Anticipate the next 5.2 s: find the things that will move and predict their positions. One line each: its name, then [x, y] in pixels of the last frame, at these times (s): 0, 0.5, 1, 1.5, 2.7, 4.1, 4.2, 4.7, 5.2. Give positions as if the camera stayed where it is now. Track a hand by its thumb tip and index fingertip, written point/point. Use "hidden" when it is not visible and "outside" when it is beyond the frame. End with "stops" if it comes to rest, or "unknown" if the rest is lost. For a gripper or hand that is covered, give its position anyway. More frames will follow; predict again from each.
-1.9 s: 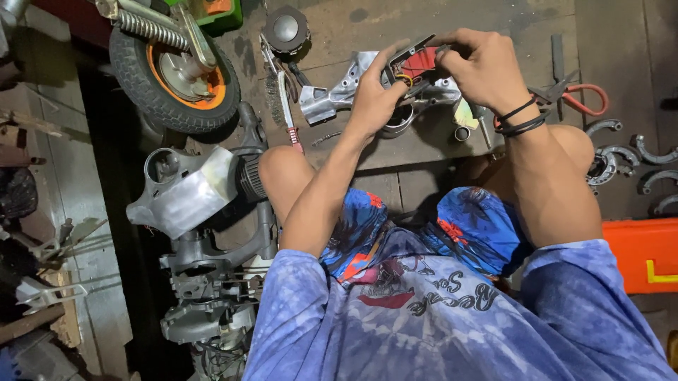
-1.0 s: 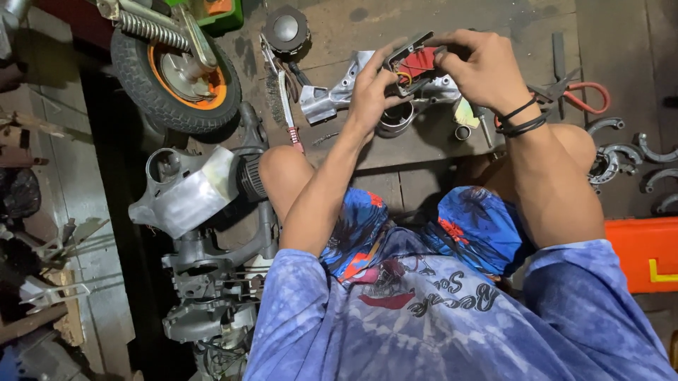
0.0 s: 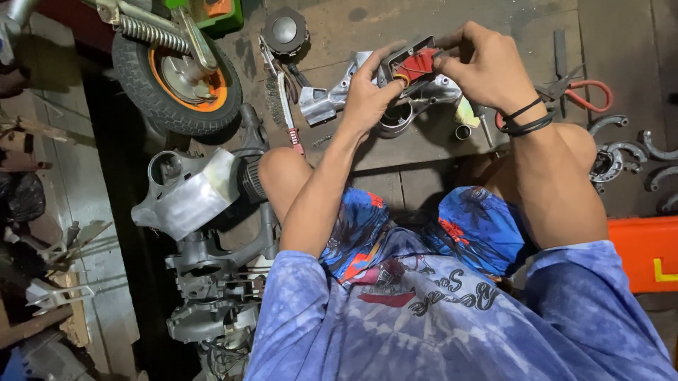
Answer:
left hand: [402, 86]/[401, 44] [403, 85]/[401, 43] [400, 82]/[398, 40] [400, 83]/[397, 40] [389, 81]/[391, 36] [397, 75]/[393, 39] [397, 75]/[391, 38] [395, 87]/[394, 37] [396, 86]/[393, 35]
right hand: [444, 64]/[446, 45] [442, 57]/[443, 48] [444, 53]/[446, 44] [442, 48]/[450, 44] [446, 45]/[451, 41] [445, 54]/[440, 38] stops

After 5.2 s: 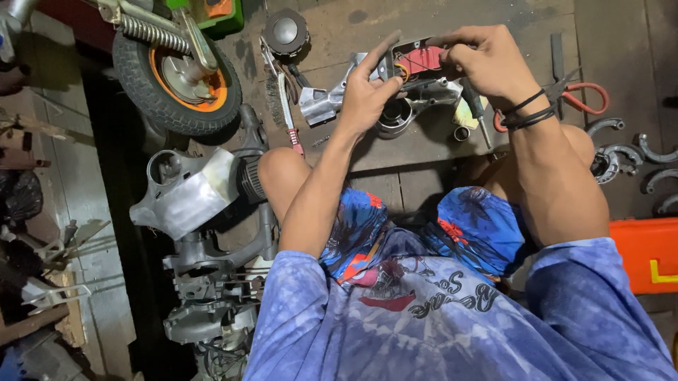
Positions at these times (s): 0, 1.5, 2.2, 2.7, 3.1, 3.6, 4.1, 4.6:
small open casing with red insert and yellow wires: [420, 61] [417, 73] [413, 72] [410, 74] [411, 71] [412, 72] [414, 73] [410, 66]
left hand: [397, 85]/[394, 35] [392, 90]/[397, 49] [392, 84]/[396, 46] [386, 81]/[391, 50] [384, 77]/[388, 48] [384, 81]/[392, 47] [389, 79]/[392, 53] [388, 84]/[379, 47]
right hand: [451, 54]/[436, 44] [422, 84]/[433, 57] [428, 80]/[436, 56] [429, 77]/[433, 63] [444, 78]/[436, 51] [429, 83]/[434, 52] [431, 81]/[435, 54] [423, 82]/[427, 49]

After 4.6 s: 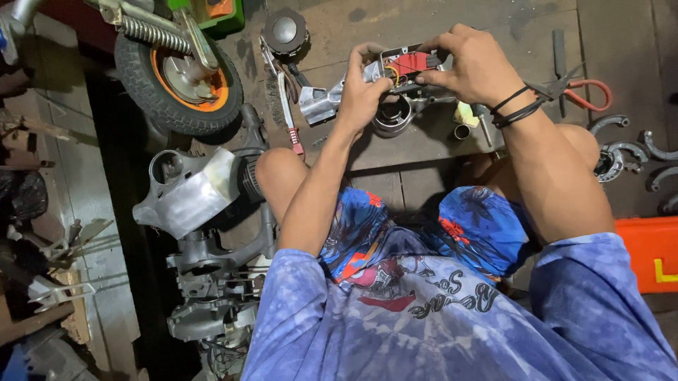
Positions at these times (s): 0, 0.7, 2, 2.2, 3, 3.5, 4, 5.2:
small open casing with red insert and yellow wires: [409, 66] [408, 60] [412, 65] [414, 61] [409, 59] [405, 87] [401, 87] [395, 89]
left hand: [387, 84]/[378, 47] [383, 77]/[374, 46] [387, 79]/[381, 46] [389, 75]/[383, 43] [387, 72]/[382, 52] [386, 99]/[383, 83] [383, 91]/[381, 85] [375, 94]/[374, 92]
right hand: [422, 81]/[426, 49] [434, 43]/[434, 43] [416, 76]/[424, 49] [418, 72]/[425, 45] [412, 69]/[424, 48] [407, 95]/[423, 75] [403, 97]/[414, 76] [401, 95]/[410, 76]

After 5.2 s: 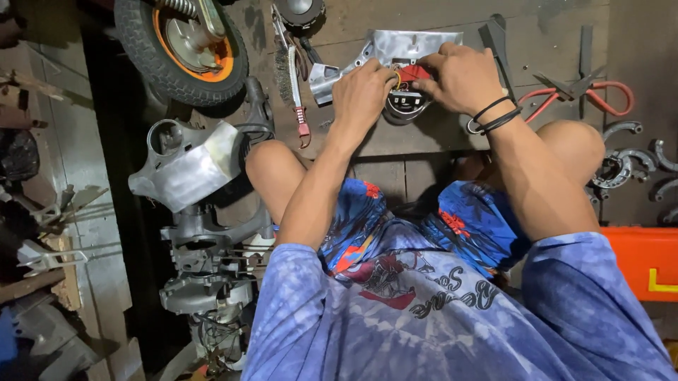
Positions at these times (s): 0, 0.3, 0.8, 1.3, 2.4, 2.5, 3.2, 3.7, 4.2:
left hand: [390, 80]/[389, 77] [390, 75]/[390, 66] [393, 77]/[390, 62] [392, 79]/[395, 62] [393, 83]/[394, 70] [393, 84]/[394, 73] [390, 85]/[395, 64] [390, 89]/[388, 66] [391, 92]/[388, 77]
right hand: [417, 82]/[427, 63] [421, 81]/[430, 62] [418, 83]/[439, 65] [419, 84]/[441, 74] [421, 81]/[434, 66] stops

